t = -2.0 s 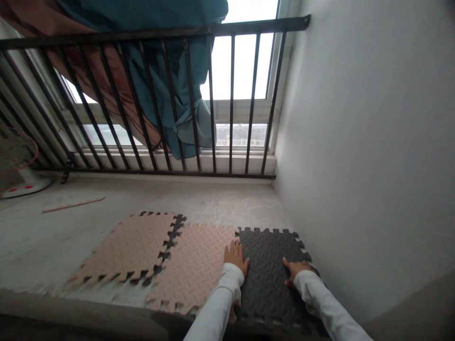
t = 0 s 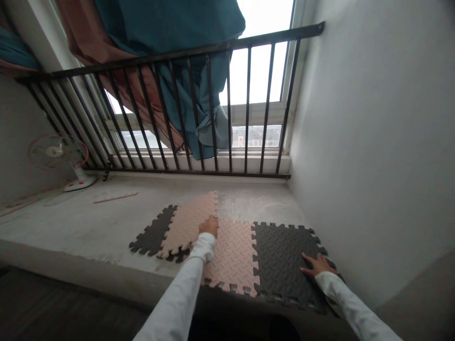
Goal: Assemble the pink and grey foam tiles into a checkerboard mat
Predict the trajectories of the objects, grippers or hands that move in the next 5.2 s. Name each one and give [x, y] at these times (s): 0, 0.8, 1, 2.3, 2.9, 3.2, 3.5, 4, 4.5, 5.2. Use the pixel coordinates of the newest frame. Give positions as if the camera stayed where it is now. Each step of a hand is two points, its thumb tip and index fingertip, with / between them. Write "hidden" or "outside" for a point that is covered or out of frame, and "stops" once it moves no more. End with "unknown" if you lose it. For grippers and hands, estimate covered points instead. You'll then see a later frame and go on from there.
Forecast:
pink foam tile: [191, 224] [277, 228] [278, 218] [276, 208] stops
grey foam tile: [156, 232] [156, 232] [156, 232] [156, 232] [179, 215] [185, 211] [223, 188] [236, 191] [235, 193] [233, 195]
left hand: [216, 226]/[220, 223] [224, 253]/[220, 243] [224, 253]/[220, 243] [224, 254]/[220, 243] [187, 244]/[192, 241] [184, 233]/[191, 231] [226, 211]/[229, 206] [250, 215]/[254, 211] stops
right hand: [305, 266]/[305, 254] [272, 249]/[281, 240] [277, 236]/[284, 229] [258, 230]/[259, 222] [275, 225]/[276, 218] stops

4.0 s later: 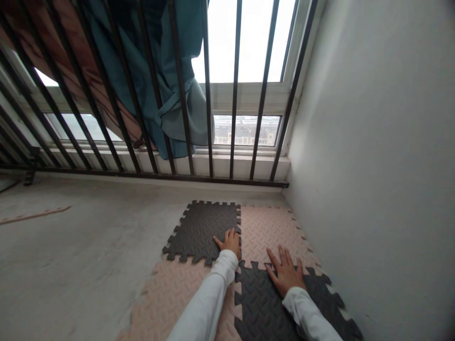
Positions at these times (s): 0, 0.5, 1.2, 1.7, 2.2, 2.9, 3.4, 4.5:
left hand: [234, 245]/[240, 236] [235, 243]/[239, 234] [236, 239]/[240, 234] [240, 225]/[238, 218] [244, 223]/[239, 211] [246, 238]/[241, 225] [212, 251]/[202, 238] [246, 262]/[242, 246]

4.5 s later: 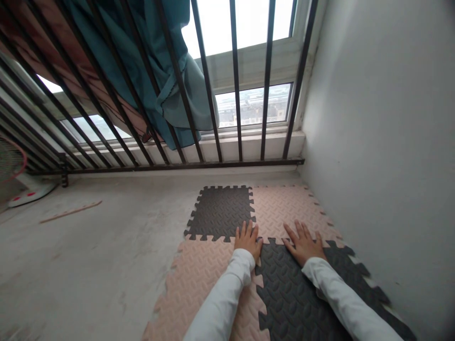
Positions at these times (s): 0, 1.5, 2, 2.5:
pink foam tile: [206, 286] [206, 286] [200, 271] [28, 219]
left hand: [263, 239]/[258, 225] outside/[216, 324] outside/[201, 316] unknown
right hand: [285, 239]/[285, 225] [296, 327]/[297, 294] outside/[302, 323] outside/[300, 323]

